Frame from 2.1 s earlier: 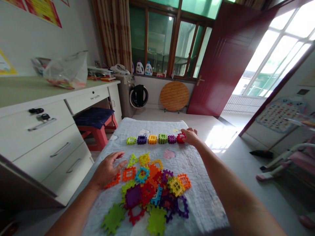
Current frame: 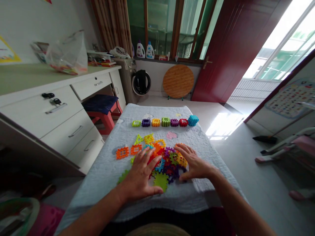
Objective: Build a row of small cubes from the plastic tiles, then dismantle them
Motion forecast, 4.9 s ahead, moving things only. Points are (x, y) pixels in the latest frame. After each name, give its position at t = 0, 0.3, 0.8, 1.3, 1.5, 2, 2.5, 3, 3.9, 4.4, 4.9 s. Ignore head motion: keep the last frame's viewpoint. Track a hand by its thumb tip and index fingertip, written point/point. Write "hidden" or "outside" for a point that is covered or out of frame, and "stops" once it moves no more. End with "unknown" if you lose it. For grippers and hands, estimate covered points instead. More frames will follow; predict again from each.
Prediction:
pile of colorful plastic tiles: (157, 162) (158, 161) (156, 152) (156, 148) (155, 148) (153, 146) (152, 145) (152, 145) (156, 148) stops
orange frame tile: (136, 149) (136, 149) (132, 148) (128, 149) (127, 147) (127, 147) (127, 147) (127, 147) hidden hidden hidden
left hand: (161, 191)/(161, 157) (163, 185)/(164, 155) (160, 165)/(159, 148) (156, 161)/(155, 146) (152, 179)/(151, 151) (153, 164)/(154, 148) (145, 168)/(146, 151) (145, 161)/(142, 147) (153, 134)/(153, 131) (149, 138)/(150, 138) (147, 135)/(151, 133)
right hand: (179, 180)/(174, 148) (174, 184)/(169, 151) (167, 168)/(167, 146) (162, 162)/(162, 143) (159, 169)/(159, 145) (157, 158)/(155, 144) (156, 157)/(152, 146) (158, 153)/(156, 149) (185, 137)/(180, 139) stops

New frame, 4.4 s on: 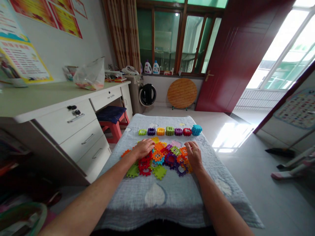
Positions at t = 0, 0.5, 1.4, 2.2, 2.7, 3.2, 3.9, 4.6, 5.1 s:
orange window tile: (125, 153) (125, 153) (125, 153) (125, 153) (125, 153) (126, 154) (125, 153) (126, 153) (135, 143)
orange frame tile: hidden hidden hidden (128, 154) (130, 148) (134, 145) stops
left hand: (154, 145)/(155, 145) (152, 143)/(156, 141) (139, 148)/(141, 143) (129, 157)/(132, 149) (131, 154)/(134, 146) (128, 157)/(132, 150) (126, 150)/(124, 156) (125, 161)/(129, 154) (131, 149)/(137, 144)

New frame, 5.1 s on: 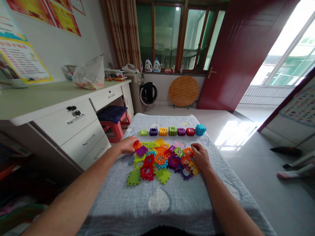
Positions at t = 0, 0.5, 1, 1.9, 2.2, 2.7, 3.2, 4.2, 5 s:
orange window tile: (137, 146) (134, 141) (134, 139) (135, 131) stops
orange frame tile: (137, 147) (134, 143) (135, 140) (136, 133) (136, 134) (136, 134) hidden hidden hidden
red window tile: (149, 161) (149, 161) (149, 161) (149, 161) (149, 161) (149, 161) (149, 161) (146, 165) (141, 161)
left hand: (133, 150)/(139, 145) (130, 147)/(134, 141) (131, 143)/(135, 137) (132, 136)/(134, 131) (131, 137)/(134, 134) (134, 136)/(137, 126) (139, 151)/(142, 146) (149, 171)/(148, 162) (143, 159)/(143, 155)

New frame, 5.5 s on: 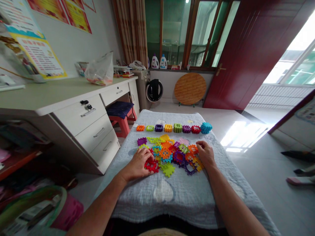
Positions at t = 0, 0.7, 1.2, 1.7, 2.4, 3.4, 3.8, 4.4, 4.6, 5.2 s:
red window tile: (149, 159) (148, 155) (148, 153) (150, 150) (164, 150) (195, 125) stops
left hand: (153, 172)/(153, 162) (151, 159)/(151, 151) (148, 159)/(150, 150) (150, 156)/(152, 147) (164, 153)/(161, 140) (140, 139)/(140, 135) (140, 141)/(141, 138) (141, 141)/(141, 139) stops
right hand: (198, 145)/(196, 144) (198, 145)/(196, 144) (198, 145)/(196, 144) (196, 144)/(195, 141) (164, 157)/(164, 147) (196, 129)/(194, 123) (198, 131)/(195, 126) (197, 134)/(191, 124) (198, 132)/(192, 125) (196, 134)/(192, 127)

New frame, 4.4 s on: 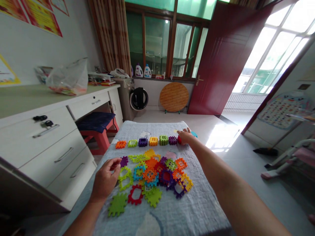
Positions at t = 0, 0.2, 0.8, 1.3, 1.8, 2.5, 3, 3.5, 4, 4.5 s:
solid red tile: hidden hidden hidden (168, 175) (164, 170) stops
dark purple frame tile: (179, 189) (179, 189) (179, 189) (179, 189) (179, 189) (179, 189) (178, 189) (184, 153) (182, 159) (178, 156)
right hand: (184, 145)/(178, 135) (184, 143)/(178, 135) (183, 147)/(178, 139) (167, 186)/(166, 172) (171, 168)/(169, 161) (177, 158)/(178, 152) (174, 198)/(177, 179) (185, 156)/(182, 151) (183, 163)/(182, 155) (178, 163)/(177, 152)

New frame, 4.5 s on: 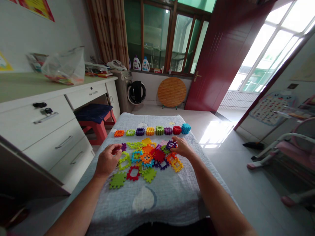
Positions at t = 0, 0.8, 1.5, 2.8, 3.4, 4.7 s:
dark purple frame tile: (172, 144) (171, 136) (168, 129) (175, 122) (139, 128) (141, 129)
right hand: (172, 150)/(171, 140) (171, 141)/(169, 130) (171, 133)/(167, 123) (176, 127)/(173, 117) (140, 133)/(138, 123) (173, 150)/(172, 144)

